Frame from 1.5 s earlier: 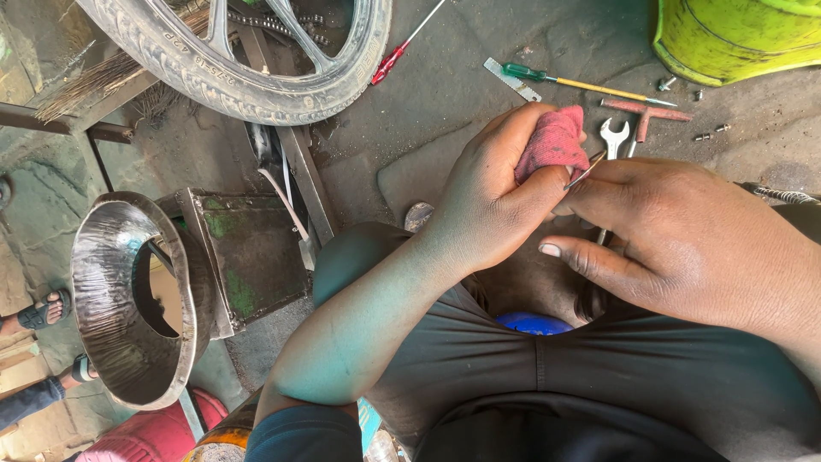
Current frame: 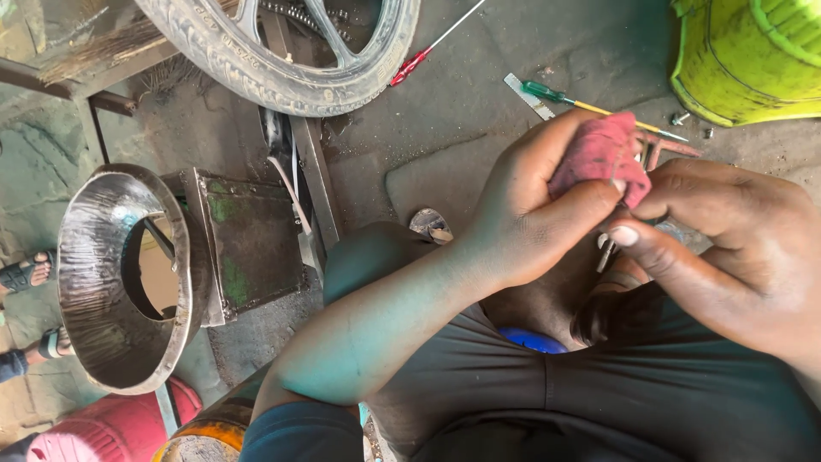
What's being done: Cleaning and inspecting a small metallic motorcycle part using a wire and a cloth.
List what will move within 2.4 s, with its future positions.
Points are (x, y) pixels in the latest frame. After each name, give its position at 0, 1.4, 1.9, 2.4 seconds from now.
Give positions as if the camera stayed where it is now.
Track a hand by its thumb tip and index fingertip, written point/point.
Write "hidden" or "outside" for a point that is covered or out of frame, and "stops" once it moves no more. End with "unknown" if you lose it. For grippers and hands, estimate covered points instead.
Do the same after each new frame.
red cloth rag: (600, 154) (611, 214) (603, 208) (625, 212)
thin metal wire ring: (631, 209) (705, 210) (699, 200) hidden
left hand: (606, 183)/(615, 141) (655, 233)/(667, 149) (654, 247)/(665, 152) (653, 216)/(759, 217)
right hand: (619, 235)/(620, 226) (741, 185)/(722, 189) (747, 187)/(724, 168) (776, 221)/(779, 243)

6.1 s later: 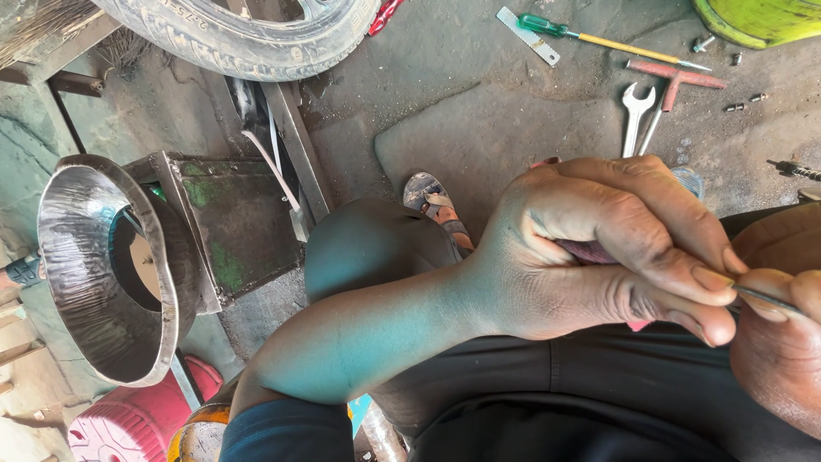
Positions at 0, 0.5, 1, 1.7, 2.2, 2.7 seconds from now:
red cloth rag: (593, 253) (598, 259) (601, 240) (599, 227) (584, 236) (588, 269)
thin metal wire ring: (765, 298) (762, 304) (764, 277) (701, 264) (727, 265) (661, 260)
left hand: (676, 308)/(684, 295) (671, 308)/(698, 290) (669, 288)/(652, 274) (644, 266)/(623, 227) (650, 275)/(590, 246) (617, 246)/(570, 210)

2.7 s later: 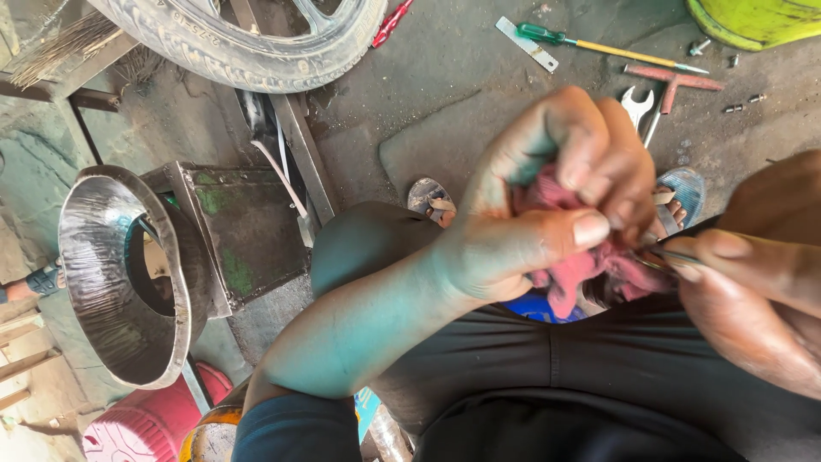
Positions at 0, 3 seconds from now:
thin metal wire ring: (670, 257) (730, 258)
left hand: (605, 233)/(559, 199) (671, 275)/(575, 263)
right hand: (784, 280)/(777, 279) (762, 274)/(781, 259)

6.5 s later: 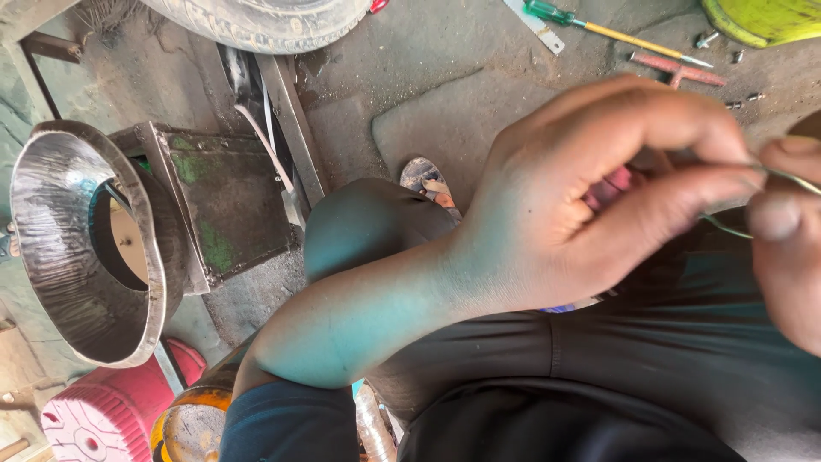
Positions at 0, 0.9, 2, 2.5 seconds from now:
red cloth rag: (609, 187) (597, 213) (575, 211) (583, 212)
thin metal wire ring: (759, 195) (755, 189) (676, 220) (684, 216)
left hand: (672, 175)/(692, 129) (660, 219)/(729, 177) (678, 211)/(663, 181) (687, 215)/(658, 192)
right hand: (779, 198)/(786, 164) (793, 177)/(737, 216) (735, 211)/(724, 184) (757, 194)/(729, 190)

